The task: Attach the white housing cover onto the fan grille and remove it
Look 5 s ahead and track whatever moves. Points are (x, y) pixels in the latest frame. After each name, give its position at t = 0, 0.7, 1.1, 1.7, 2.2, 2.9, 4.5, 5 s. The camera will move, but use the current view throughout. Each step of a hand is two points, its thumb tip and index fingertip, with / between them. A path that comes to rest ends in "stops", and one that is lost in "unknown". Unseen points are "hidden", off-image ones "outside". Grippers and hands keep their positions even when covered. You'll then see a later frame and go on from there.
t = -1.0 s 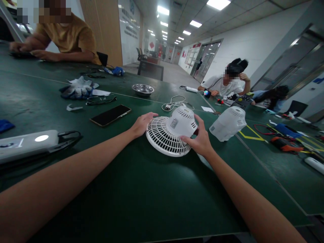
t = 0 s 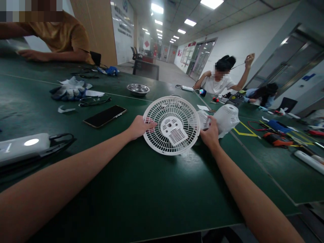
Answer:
stack of white housing covers: (226, 119) (230, 114) (232, 111) (215, 110) (224, 117) (218, 120) stops
white vented housing cover: hidden hidden hidden hidden hidden (232, 110) (186, 118) (186, 118)
left hand: (158, 124)/(156, 124) (157, 124)/(156, 125) (158, 124)/(156, 125) (158, 123)/(156, 125) (157, 124)/(156, 125) (157, 124)/(157, 125) (157, 124)/(156, 126) (154, 115)/(155, 123)

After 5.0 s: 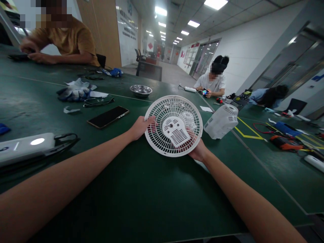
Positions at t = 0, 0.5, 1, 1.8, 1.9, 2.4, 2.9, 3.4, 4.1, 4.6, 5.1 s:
white round fan grille with motor: (174, 126) (166, 134) (164, 139) (164, 139) (164, 139) (162, 144) (161, 152) (160, 151) (166, 147) stops
white vented housing cover: (188, 120) (188, 120) (188, 120) (189, 117) (183, 115) (176, 126) (176, 131) (175, 131) (175, 129) (174, 131) (175, 133)
left hand: (156, 116)/(157, 124) (148, 106)/(157, 121) (156, 120)/(158, 123) (157, 115)/(159, 117) (158, 112)/(161, 117) (169, 135)/(169, 120) (168, 141)/(170, 129) (167, 143)/(170, 128) (169, 147)/(175, 111) (165, 149)/(175, 115) (169, 149)/(175, 116)
right hand: (185, 127)/(176, 130) (185, 132)/(190, 131) (183, 133)/(186, 128) (199, 121)/(193, 119) (192, 124)/(193, 117) (180, 140)/(186, 118) (178, 140)/(180, 122) (174, 143)/(179, 119) (179, 145)/(183, 117) (179, 146)/(180, 119) (172, 146)/(181, 118)

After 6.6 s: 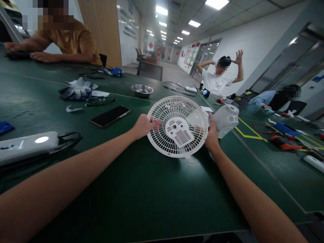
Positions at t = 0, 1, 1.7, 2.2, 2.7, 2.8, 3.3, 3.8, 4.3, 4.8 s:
white round fan grille with motor: (178, 127) (170, 122) (170, 122) (170, 123) (170, 122) (170, 123) (171, 122) (171, 122) (173, 122) (168, 134)
stack of white housing covers: (226, 119) (226, 119) (217, 113) (232, 120) (230, 120) (227, 123) stops
white vented housing cover: hidden hidden hidden hidden hidden (243, 113) (204, 114) (190, 119) stops
left hand: (162, 122)/(160, 124) (157, 120)/(155, 120) (157, 119)/(156, 120) (157, 120)/(156, 120) (157, 120)/(155, 120) (157, 120)/(156, 121) (157, 120)/(156, 120) (157, 119)/(156, 120) (155, 114)/(156, 120) (154, 113)/(157, 122)

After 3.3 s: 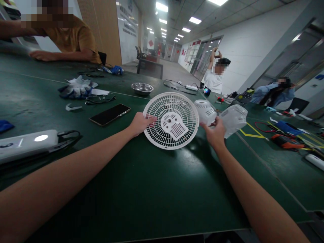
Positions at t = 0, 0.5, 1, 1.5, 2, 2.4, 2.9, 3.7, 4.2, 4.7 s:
white round fan grille with motor: (171, 121) (171, 121) (173, 120) (169, 133) (164, 136) (164, 138) (164, 138) (162, 147) (162, 145) (168, 145)
white vented housing cover: (206, 113) (191, 118) (191, 118) (191, 118) (191, 118) (194, 119) (178, 120) (177, 127) stops
left hand: (158, 119)/(156, 119) (157, 118)/(156, 119) (156, 113)/(156, 119) (154, 111)/(157, 121) (159, 118)/(158, 121) (158, 118)/(157, 114) (160, 111)/(168, 114) (170, 138)/(168, 126) (169, 136)/(170, 122) (171, 145)/(176, 106)
right hand: (202, 122)/(211, 116) (194, 124)/(199, 120) (188, 124)/(179, 125) (184, 135)/(191, 120) (190, 127)/(198, 114) (195, 122)/(199, 117) (181, 132)/(192, 113) (179, 139)/(185, 113) (177, 139)/(187, 111) (180, 144)/(185, 116)

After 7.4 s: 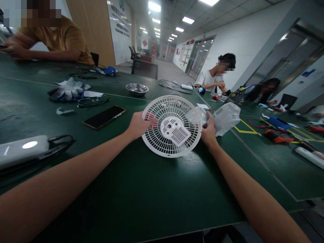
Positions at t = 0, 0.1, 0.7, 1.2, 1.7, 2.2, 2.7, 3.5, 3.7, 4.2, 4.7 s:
stack of white housing covers: (227, 118) (227, 118) (226, 119) (229, 112) (232, 103) (209, 108) (225, 115) (217, 120) (217, 120) (217, 120) (219, 117)
white vented housing cover: hidden hidden hidden hidden hidden hidden hidden (238, 107) (227, 103) (185, 118) (185, 119)

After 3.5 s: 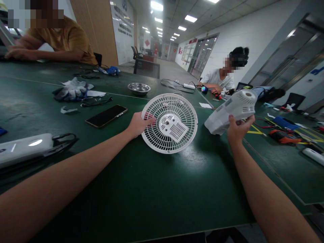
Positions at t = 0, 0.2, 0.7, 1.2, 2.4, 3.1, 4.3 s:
white round fan grille with motor: (170, 124) (170, 124) (170, 123) (170, 124) (170, 124) (172, 121) (161, 138)
white vented housing cover: (241, 106) (230, 102) (187, 118) stops
left hand: (156, 119)/(153, 118) (156, 119)/(153, 118) (156, 119)/(154, 118) (156, 119)/(154, 118) (156, 119)/(155, 120) (152, 110)/(151, 113) (155, 120)/(157, 121)
right hand: (229, 116)/(246, 112) (219, 116)/(238, 108) (187, 127)/(192, 124) (216, 121)/(234, 117) (186, 126)/(190, 115) (190, 122)/(180, 121) (188, 125)/(194, 114)

